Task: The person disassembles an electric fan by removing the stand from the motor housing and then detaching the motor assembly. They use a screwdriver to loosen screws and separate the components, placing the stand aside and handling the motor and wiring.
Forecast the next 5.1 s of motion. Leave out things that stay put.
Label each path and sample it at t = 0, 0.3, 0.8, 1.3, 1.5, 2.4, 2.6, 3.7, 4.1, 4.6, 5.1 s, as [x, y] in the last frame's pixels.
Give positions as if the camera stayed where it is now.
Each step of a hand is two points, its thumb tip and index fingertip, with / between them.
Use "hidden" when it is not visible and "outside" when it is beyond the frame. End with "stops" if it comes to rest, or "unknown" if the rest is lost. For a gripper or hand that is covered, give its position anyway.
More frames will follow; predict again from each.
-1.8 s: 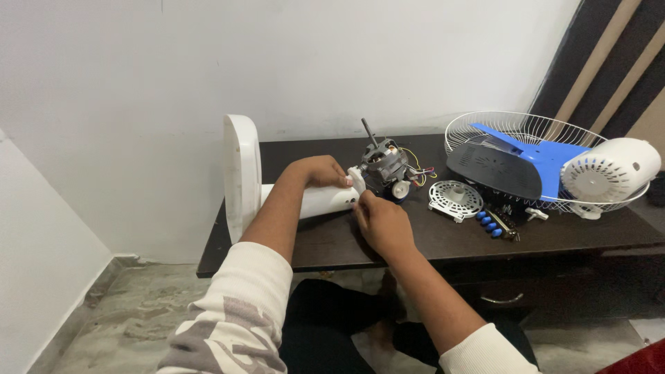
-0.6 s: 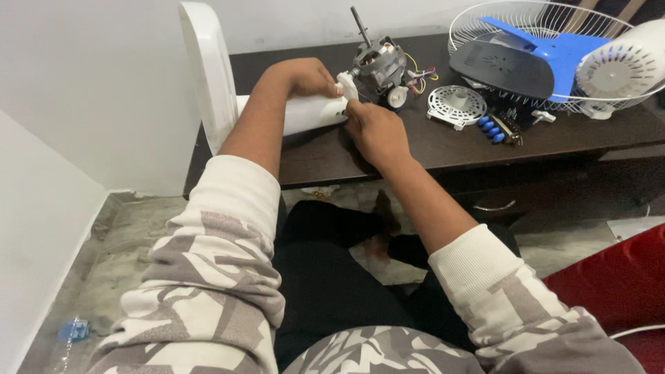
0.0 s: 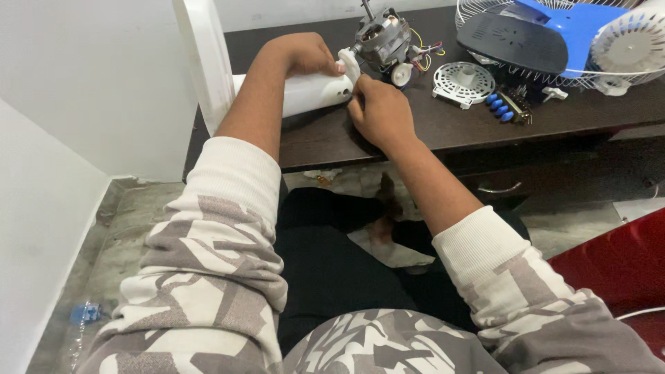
left hand: [343, 75]/[331, 71] [342, 74]/[327, 75] [342, 78]/[328, 80] [343, 75]/[328, 78] [343, 74]/[329, 78] [344, 78]/[333, 80] [344, 81]/[333, 83] stops

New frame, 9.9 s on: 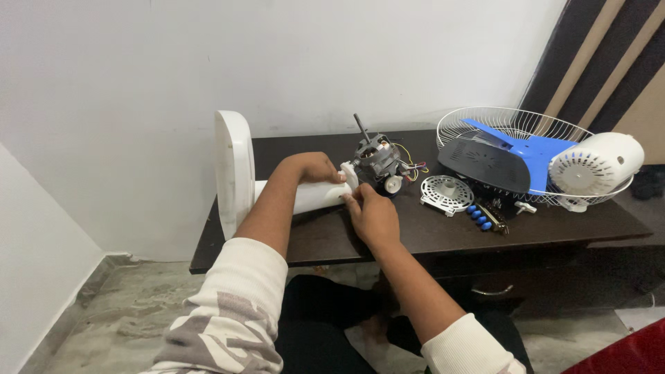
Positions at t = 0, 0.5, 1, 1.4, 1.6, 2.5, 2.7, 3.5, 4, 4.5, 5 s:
left hand: [344, 182]/[335, 182] [345, 183]/[335, 183] [345, 183]/[335, 182] [345, 182]/[335, 182] [345, 182]/[335, 182] [344, 183]/[334, 185] [345, 182]/[333, 183] [344, 183]/[334, 183] [344, 184]/[338, 181] [345, 188]/[331, 186] [333, 204]/[328, 193]

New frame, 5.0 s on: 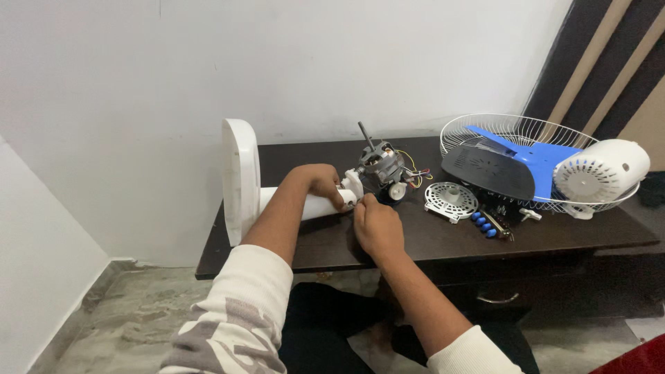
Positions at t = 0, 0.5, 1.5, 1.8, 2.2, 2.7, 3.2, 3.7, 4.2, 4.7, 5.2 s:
white fan stand with attached motor: [310, 205] [309, 207] [311, 206] [310, 207] [309, 209] [308, 207] [311, 207] [309, 208] [303, 209] [300, 206] [294, 182]
left hand: [339, 212]/[334, 200] [338, 212]/[334, 200] [338, 213]/[337, 199] [339, 214]/[338, 198] [340, 215]/[339, 201] [359, 185]/[344, 188] [349, 172]/[344, 183] [344, 182]/[339, 191] [343, 204]/[336, 201] [331, 221]/[330, 203] [348, 185]/[350, 160]
right hand: [360, 203]/[362, 206] [357, 207]/[358, 205] [354, 208]/[360, 208] [361, 206]/[362, 207] [355, 213]/[357, 209] [357, 207]/[359, 208] [359, 209]/[359, 206] [360, 208]/[361, 206] [394, 196]/[394, 188] [398, 195]/[397, 190] [393, 192]/[395, 190]

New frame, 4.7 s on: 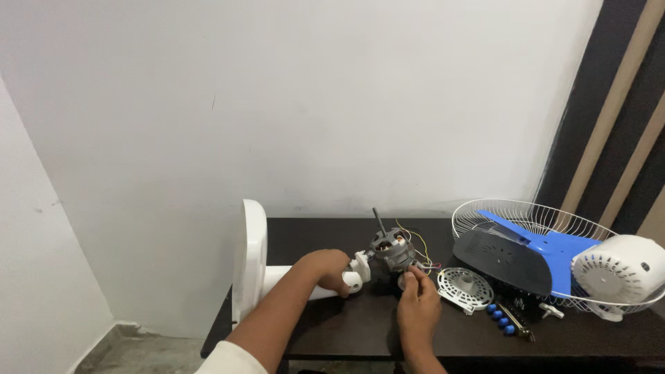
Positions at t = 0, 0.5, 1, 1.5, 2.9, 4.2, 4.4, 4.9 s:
white fan stand with attached motor: [313, 282] [309, 258] [321, 267] [313, 274] [324, 268] [324, 267] [323, 268] [326, 272]
left hand: [344, 299]/[343, 280] [361, 264]/[364, 239] [375, 270]/[382, 259] [365, 301]/[369, 271] [366, 291]/[353, 263] [366, 290]/[361, 282] stops
right hand: [412, 276]/[410, 270] [406, 272]/[408, 269] [411, 272]/[397, 278] [391, 277]/[398, 281] [376, 285]/[386, 285] [376, 290]/[378, 284] [379, 291]/[378, 286] [384, 290]/[379, 286]

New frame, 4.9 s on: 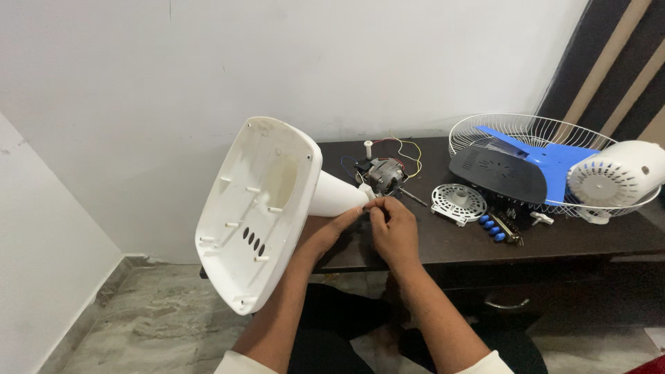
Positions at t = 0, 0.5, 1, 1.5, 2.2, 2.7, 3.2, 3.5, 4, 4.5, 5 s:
white fan stand with attached motor: [316, 194] [315, 194] [312, 192] [313, 190] [295, 183] [295, 180] [300, 180] [300, 182] [310, 184] [309, 187] [295, 182]
left hand: [358, 210]/[351, 201] [358, 211]/[350, 202] [355, 213]/[349, 201] [355, 211]/[350, 204] [352, 202]/[345, 198] [351, 199]/[345, 199] [334, 195]/[337, 190] [330, 190]/[333, 190] [351, 210]/[336, 185] [353, 204]/[324, 162] [343, 181]/[329, 171]
right hand: [376, 208]/[371, 206] [380, 206]/[368, 206] [377, 206]/[366, 204] [374, 207]/[364, 205] [383, 204]/[375, 200] [356, 214]/[362, 198] [350, 222]/[362, 194] [352, 215]/[363, 185] [356, 210]/[368, 180] [358, 204]/[372, 168] [358, 197]/[378, 163]

